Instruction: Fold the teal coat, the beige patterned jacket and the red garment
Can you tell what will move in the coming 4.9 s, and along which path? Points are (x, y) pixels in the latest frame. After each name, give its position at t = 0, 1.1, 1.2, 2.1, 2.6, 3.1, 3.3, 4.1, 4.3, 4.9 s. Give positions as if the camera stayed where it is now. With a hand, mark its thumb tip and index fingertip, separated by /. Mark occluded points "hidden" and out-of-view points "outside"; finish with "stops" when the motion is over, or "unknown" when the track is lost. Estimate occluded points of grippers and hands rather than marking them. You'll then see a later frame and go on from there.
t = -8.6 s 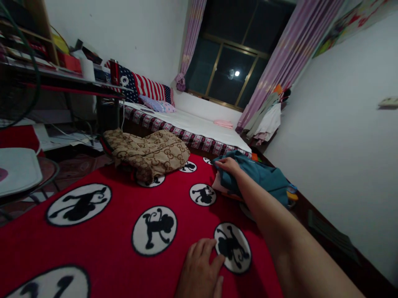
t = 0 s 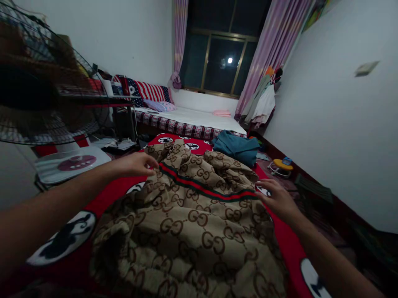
beige patterned jacket: (194, 211) (200, 188) (200, 188) (200, 188) (200, 188) (200, 188) (200, 188) (196, 198) (199, 201) (200, 203)
left hand: (154, 175)/(158, 172) (199, 176)/(199, 174) (199, 176)/(199, 174) (199, 176)/(199, 174) (199, 176)/(200, 174) (199, 176)/(200, 174) (199, 175)/(200, 174) (196, 171)/(193, 177) (193, 170)/(191, 177) (194, 172)/(191, 180)
right hand: (254, 192)/(252, 186) (233, 151)/(235, 155) (234, 149)/(237, 152) (227, 147)/(229, 152) unknown

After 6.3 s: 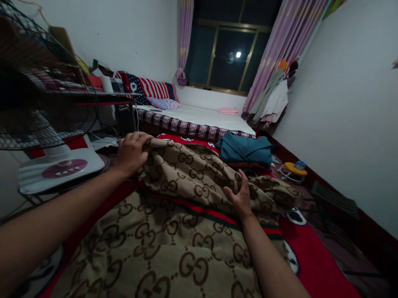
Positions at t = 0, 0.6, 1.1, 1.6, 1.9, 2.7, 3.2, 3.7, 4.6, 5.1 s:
beige patterned jacket: (187, 219) (186, 212) (190, 211) (191, 216) (188, 222) (182, 225) (194, 214) (185, 213) (184, 206) (192, 204)
left hand: (152, 147)/(152, 138) (170, 148)/(179, 146) (178, 186)/(178, 174) (173, 185)/(172, 176) (155, 189)/(158, 182) unknown
right hand: (226, 187)/(239, 172) (225, 174)/(219, 167) (224, 191)/(224, 182) (237, 213)/(234, 202) (262, 234)/(261, 222) (268, 265)/(258, 246) unknown

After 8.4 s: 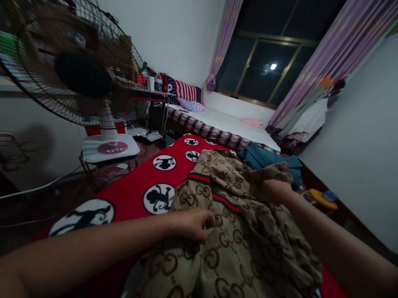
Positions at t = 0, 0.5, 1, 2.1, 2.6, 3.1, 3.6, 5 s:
beige patterned jacket: (233, 223) (227, 214) (229, 206) (230, 199) (224, 205) (216, 202) (219, 208) (221, 215)
left hand: (203, 240)/(214, 230) (200, 227)/(212, 220) (217, 251)/(231, 251) (218, 204)/(223, 201) (201, 190)/(208, 179) (197, 171)/(201, 164) (197, 187)/(203, 182) (141, 270)/(180, 243)

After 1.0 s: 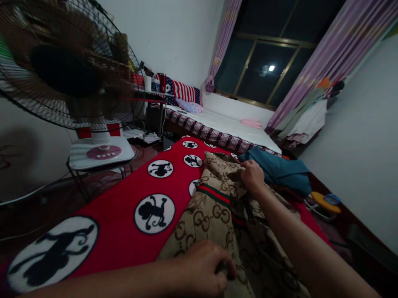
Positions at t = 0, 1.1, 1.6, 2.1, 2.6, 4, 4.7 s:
beige patterned jacket: (233, 219) (234, 211) (227, 217) (218, 212) (222, 224) (225, 234) (229, 246)
left hand: (221, 281)/(238, 280) (221, 221)/(227, 217) (201, 201)/(209, 188) (197, 178)/(200, 170) (196, 198)/(203, 191) outside/(176, 277) outside
right hand: (245, 172)/(240, 168) (218, 164)/(220, 161) (220, 166)/(221, 163) (213, 165)/(216, 161) (215, 240)/(208, 221) (265, 290)/(265, 265) outside/(275, 292)

